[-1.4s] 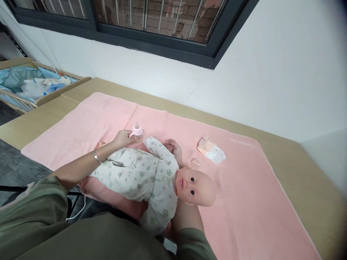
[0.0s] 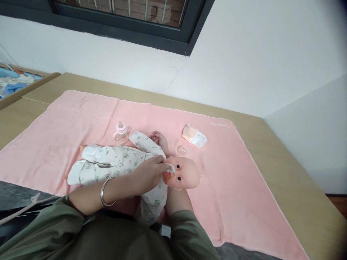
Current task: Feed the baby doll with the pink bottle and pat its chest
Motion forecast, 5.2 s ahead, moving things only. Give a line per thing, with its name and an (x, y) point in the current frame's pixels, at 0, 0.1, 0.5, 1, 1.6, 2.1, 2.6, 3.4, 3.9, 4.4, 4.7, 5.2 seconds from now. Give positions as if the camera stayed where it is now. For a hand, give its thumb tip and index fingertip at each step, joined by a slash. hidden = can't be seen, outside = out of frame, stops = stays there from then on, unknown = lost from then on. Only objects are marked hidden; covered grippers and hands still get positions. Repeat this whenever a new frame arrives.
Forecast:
baby doll in white patterned onesie: (140, 165) (140, 165) (141, 167) (140, 170) (139, 172) (138, 169) stops
small folded white tissue: (170, 168) (170, 169) (170, 174) (134, 153) (106, 137) stops
left hand: (160, 171)/(170, 173) (160, 171)/(170, 173) (161, 177)/(167, 179) (154, 174)/(155, 173) (105, 139)/(105, 142) (152, 208)/(153, 177) (156, 201)/(155, 173) outside outside (129, 189)/(121, 167) (133, 186)/(133, 166) (132, 182)/(137, 169)
right hand: (157, 129)/(154, 130) (157, 131)/(154, 131) (156, 128)/(153, 129) (158, 136)/(155, 135) (157, 151)/(160, 133) (161, 135)/(157, 131) (183, 158)/(171, 153) (188, 207)/(186, 197) (180, 226)/(182, 211) (127, 205)/(131, 184) (129, 195)/(133, 171) (131, 192)/(135, 172)

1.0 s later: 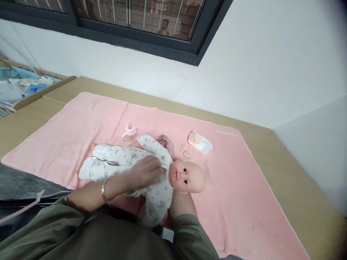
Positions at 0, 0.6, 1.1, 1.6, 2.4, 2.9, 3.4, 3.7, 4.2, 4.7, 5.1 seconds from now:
small folded white tissue: (142, 153) (116, 136) stops
left hand: (161, 174)/(162, 173) (114, 138)/(114, 141) (157, 207)/(159, 176) (161, 201)/(162, 174) outside outside (135, 187)/(129, 165) (139, 185)/(141, 165) (139, 180)/(144, 168) stops
right hand: (166, 138)/(163, 138) (164, 153)/(167, 136) (169, 137)/(164, 134) (189, 161)/(177, 156) (192, 210)/(190, 200) (184, 227)/(187, 213) (133, 202)/(138, 181) (135, 193)/(141, 170) stops

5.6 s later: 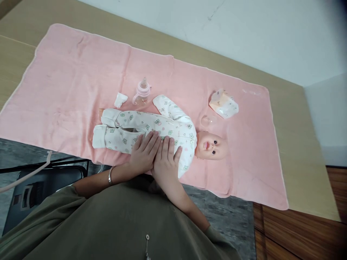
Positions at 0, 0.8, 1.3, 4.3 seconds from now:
left hand: (155, 150)/(160, 138) (163, 157)/(160, 137) (163, 157)/(161, 137) (160, 157)/(169, 139)
right hand: (153, 157)/(161, 140) (200, 163)/(199, 161) (196, 163)/(196, 162) (197, 169)/(203, 174)

